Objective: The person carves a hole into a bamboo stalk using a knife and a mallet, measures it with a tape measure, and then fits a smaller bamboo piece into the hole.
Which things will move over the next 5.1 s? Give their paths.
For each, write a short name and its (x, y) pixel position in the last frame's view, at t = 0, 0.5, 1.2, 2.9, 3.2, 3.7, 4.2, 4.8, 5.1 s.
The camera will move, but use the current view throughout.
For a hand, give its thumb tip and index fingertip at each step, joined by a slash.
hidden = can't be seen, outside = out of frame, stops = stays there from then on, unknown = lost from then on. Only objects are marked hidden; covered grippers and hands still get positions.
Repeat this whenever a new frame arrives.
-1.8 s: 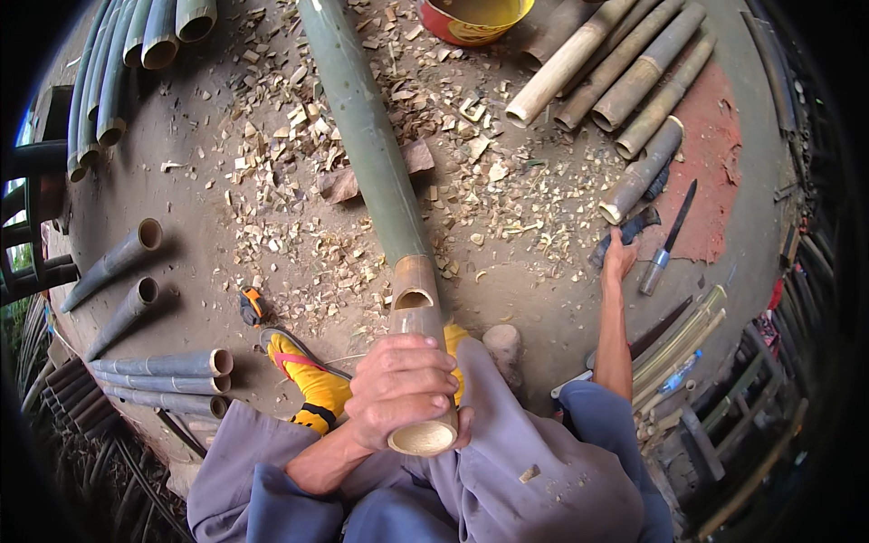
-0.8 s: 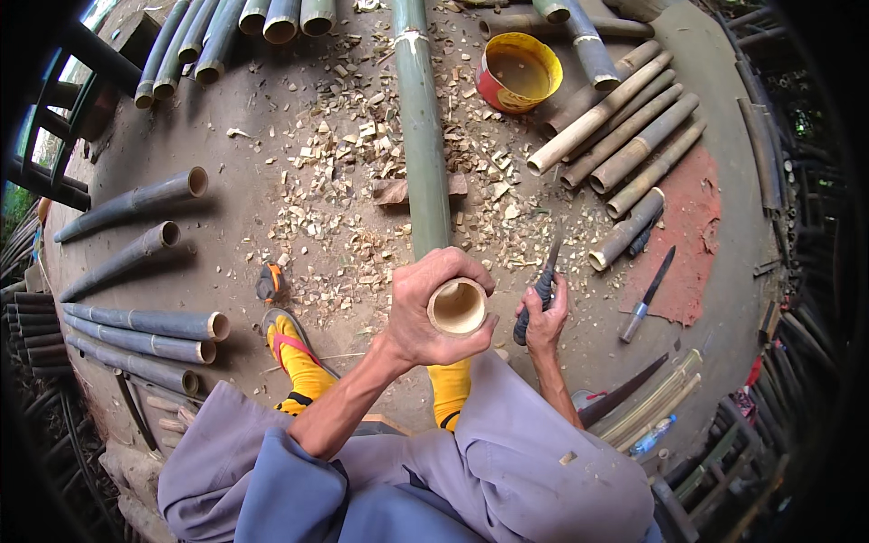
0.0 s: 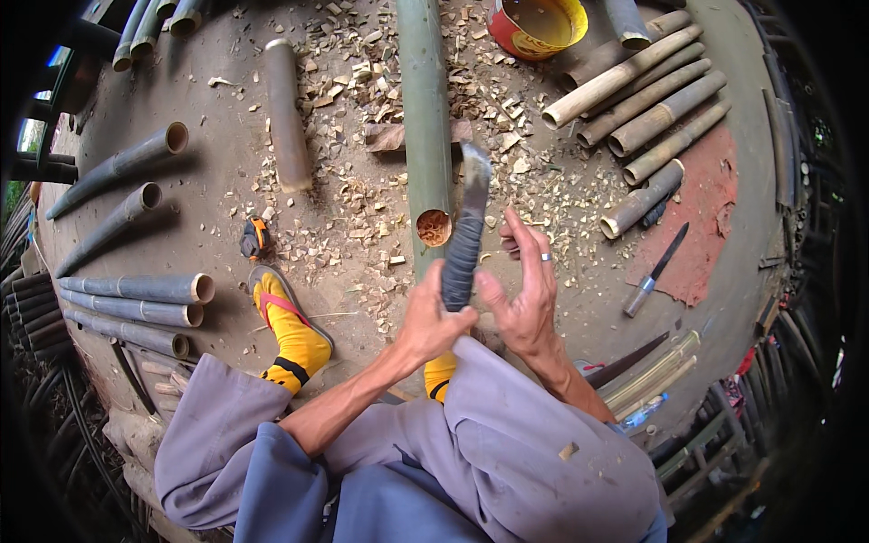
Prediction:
curved knife with black wrapped handle: (466, 233) (407, 276) (371, 237) (361, 305) (358, 290) (477, 242) (496, 256) (545, 294) (580, 309)
left hand: (471, 314)/(454, 270) (394, 317)/(380, 296) (355, 253)/(355, 239) (359, 322)/(361, 302) (351, 313)/(348, 299) (480, 307)/(458, 273) (477, 241)/(502, 244) (424, 283)/(407, 264) (441, 284)/(437, 268)
right hand: (478, 277)/(495, 221) (399, 297)/(379, 290) (388, 254)/(368, 234) (389, 298)/(364, 283) (384, 287)/(364, 270) (501, 249)/(516, 176) (519, 266)/(483, 242) (534, 288)/(546, 272) (569, 303)/(583, 298)

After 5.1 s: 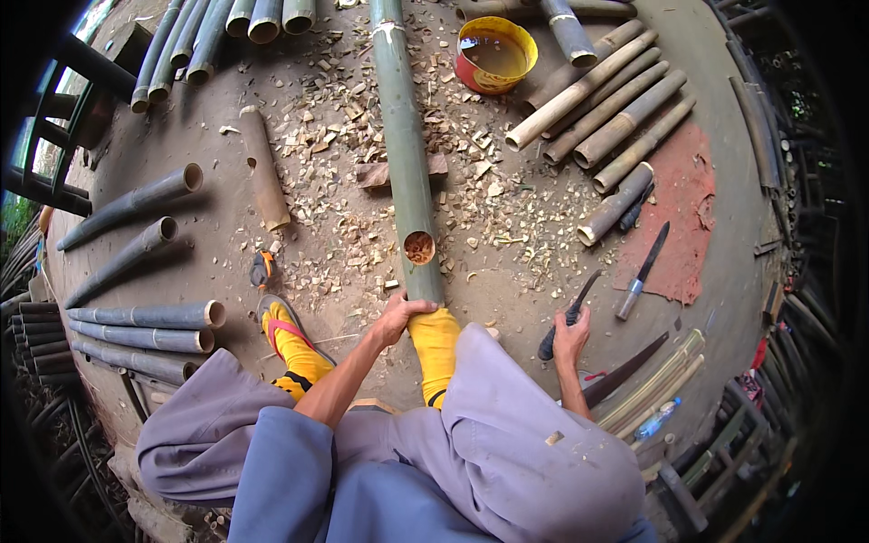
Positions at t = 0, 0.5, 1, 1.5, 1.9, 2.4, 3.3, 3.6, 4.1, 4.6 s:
short brown bamboo tube with a hole: (265, 168) (265, 168) (265, 168) (265, 168) (265, 168) (265, 168) (265, 168) (265, 168) (243, 159) (305, 178)
curved knife with black wrapped handle: (569, 316) (597, 291) (568, 302) (467, 266) (456, 239) (465, 279) (475, 236) (467, 193) (568, 293) (616, 291)
left hand: (433, 305)/(429, 292) (431, 305)/(427, 291) (425, 304)/(402, 282) (469, 244)/(479, 262) (438, 239)/(461, 237) (459, 262)/(480, 270) (448, 234)/(470, 232) (430, 231)/(453, 243) (267, 206)/(252, 214) (323, 178)/(332, 173)
right hand: (557, 313)/(571, 306) (584, 291)/(600, 289) (561, 294)/(565, 279) (483, 282)/(477, 248) (466, 255)/(451, 230) (482, 290)/(471, 266) (464, 242)/(461, 226) (454, 216)/(456, 211) (555, 293)/(567, 291) (604, 289)/(638, 281)

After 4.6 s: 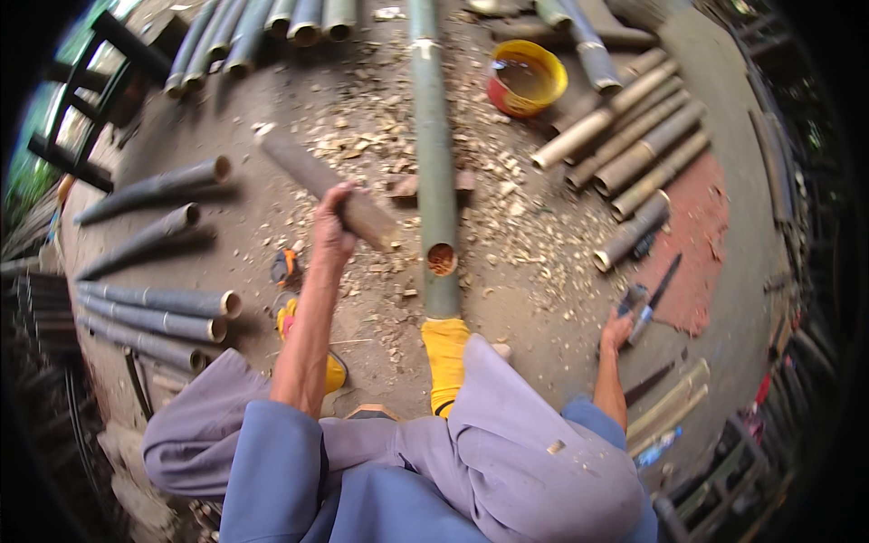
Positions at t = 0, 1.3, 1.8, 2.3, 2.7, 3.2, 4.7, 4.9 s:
short brown bamboo tube with a hole: (327, 187) (460, 287) (440, 271) (459, 270) (445, 243) (364, 258) (316, 241) (316, 241)
curved knife with black wrapped handle: (625, 310) (609, 325) (609, 325) (609, 325) (609, 325) (622, 298) (612, 318) (612, 318)
black-handled chisel: (644, 246) (644, 246) (644, 246) (644, 246) (644, 246) (644, 246) (431, 191) (427, 202)
left hand: (344, 188)/(352, 184) (515, 310)/(499, 276) (491, 275)/(475, 243) (432, 310)/(442, 233) (443, 240)/(446, 247) (297, 172)/(311, 176) (470, 218)/(457, 195) (465, 224)/(453, 199)
right hand: (613, 308)/(646, 299) (471, 278)/(466, 247) (410, 252)/(389, 193) (586, 248)/(581, 239) (624, 260)/(634, 251) (602, 307)/(627, 301) (498, 408)/(522, 377) (483, 418)/(507, 388)

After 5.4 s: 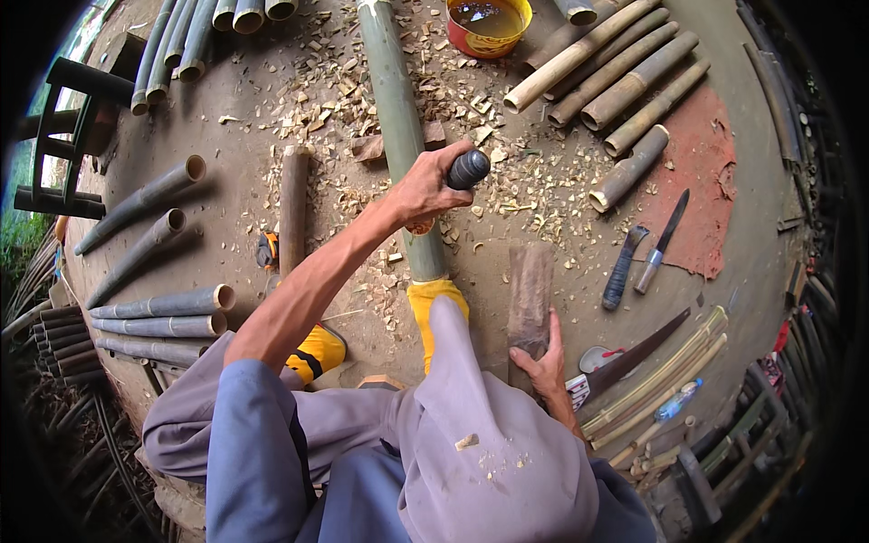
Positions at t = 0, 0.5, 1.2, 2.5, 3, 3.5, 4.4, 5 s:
black-handled chisel: (456, 178) (426, 181) (466, 232) hidden hidden (377, 232) (400, 236) (509, 291)
wooden club mallet: (531, 301) (532, 187) (514, 248) (270, 210) (371, 207) (490, 190) (361, 274) (497, 265)
left hand: (472, 197)/(471, 169) (443, 200)/(442, 182) (480, 239)/(479, 218) (402, 207)/(388, 189) (429, 196)/(409, 178) (389, 236)/(376, 218) (417, 241)/(408, 226) (510, 319)/(531, 295)
right hand: (512, 352)/(552, 304) (521, 272)/(570, 186) (511, 318)/(566, 258) (429, 227)/(307, 183) (473, 255)/(417, 183) (510, 258)/(530, 164) (441, 327)/(381, 266) (542, 290)/(534, 274)

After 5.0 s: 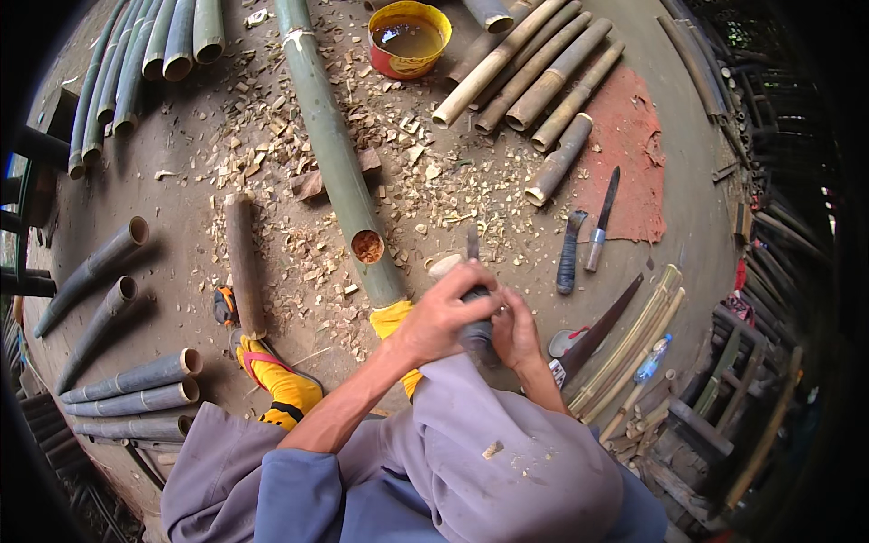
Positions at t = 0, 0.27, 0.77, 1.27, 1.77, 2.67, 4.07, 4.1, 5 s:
short brown bamboo tube with a hole: (244, 266) (244, 266) (257, 240) (543, 171) (529, 146) stops
long green bamboo stalk with a hole: (330, 143) (330, 143) (330, 143) (330, 143) (330, 143) (341, 185) (281, 86) (276, 80) (298, 99)
black-handled chisel: (474, 301) (536, 254) (579, 203) (575, 220) stops
wooden club mallet: (454, 278) (476, 304) stops
orange and black tape measure: (225, 304) (225, 304) (225, 304) (225, 304) (236, 256) (269, 305) hidden hidden hidden
left hand: (481, 327)/(497, 301) (408, 278)/(402, 230) (278, 271)/(254, 256) (275, 261)/(246, 232) (252, 263)/(232, 241) (292, 306)/(273, 292) (325, 416)/(328, 379) (326, 419)/(329, 382) (313, 404)/(308, 362)
right hand: (503, 294)/(491, 281) (535, 239)/(533, 230) (544, 199)/(567, 182) (521, 195)/(565, 186) (451, 358)/(472, 331) (429, 393)/(456, 360) (413, 328)/(336, 310) (407, 321)/(333, 306) (420, 310)/(377, 299)

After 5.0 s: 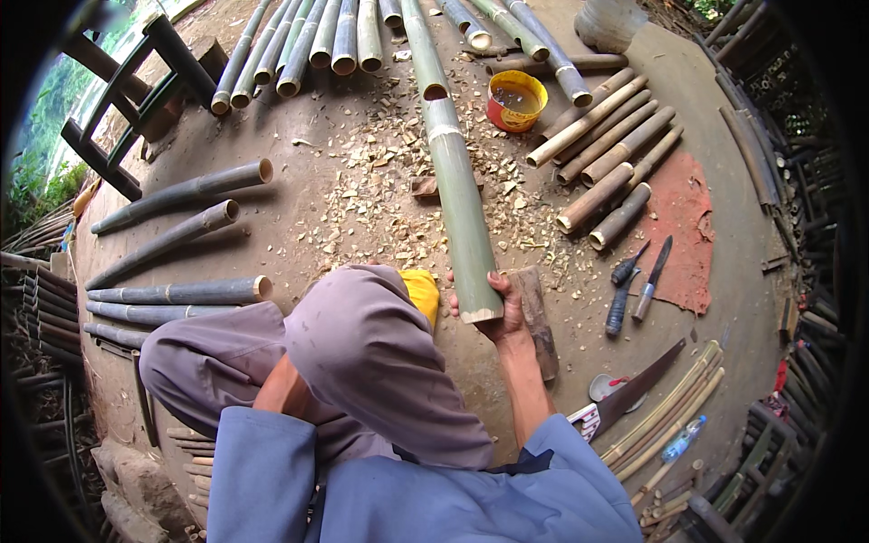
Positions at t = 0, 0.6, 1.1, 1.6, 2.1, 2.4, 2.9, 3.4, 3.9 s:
long green bamboo stalk with a hole: (439, 109) (471, 205) (477, 239) (476, 222) (460, 219) (451, 208) (453, 171) stops
orange and black tape measure: hidden (392, 260) (386, 264) (370, 267) (367, 268) (376, 249) (460, 281) (438, 242) (458, 215)
left hand: (389, 307)/(396, 278) (365, 284)/(358, 270) (368, 278)/(359, 265) (370, 277)/(358, 264) (379, 276)/(366, 264) (390, 255)/(385, 254) (458, 305)/(473, 270) (441, 262)/(431, 240) (459, 233)/(468, 200)
right hand: (494, 275)/(459, 269) (516, 484)/(524, 452) (512, 520)/(508, 497) (513, 489)/(521, 463) (471, 380)/(494, 349) (463, 306)/(477, 283) (464, 298)/(469, 288) (495, 422)/(498, 425) (499, 403)/(508, 408)

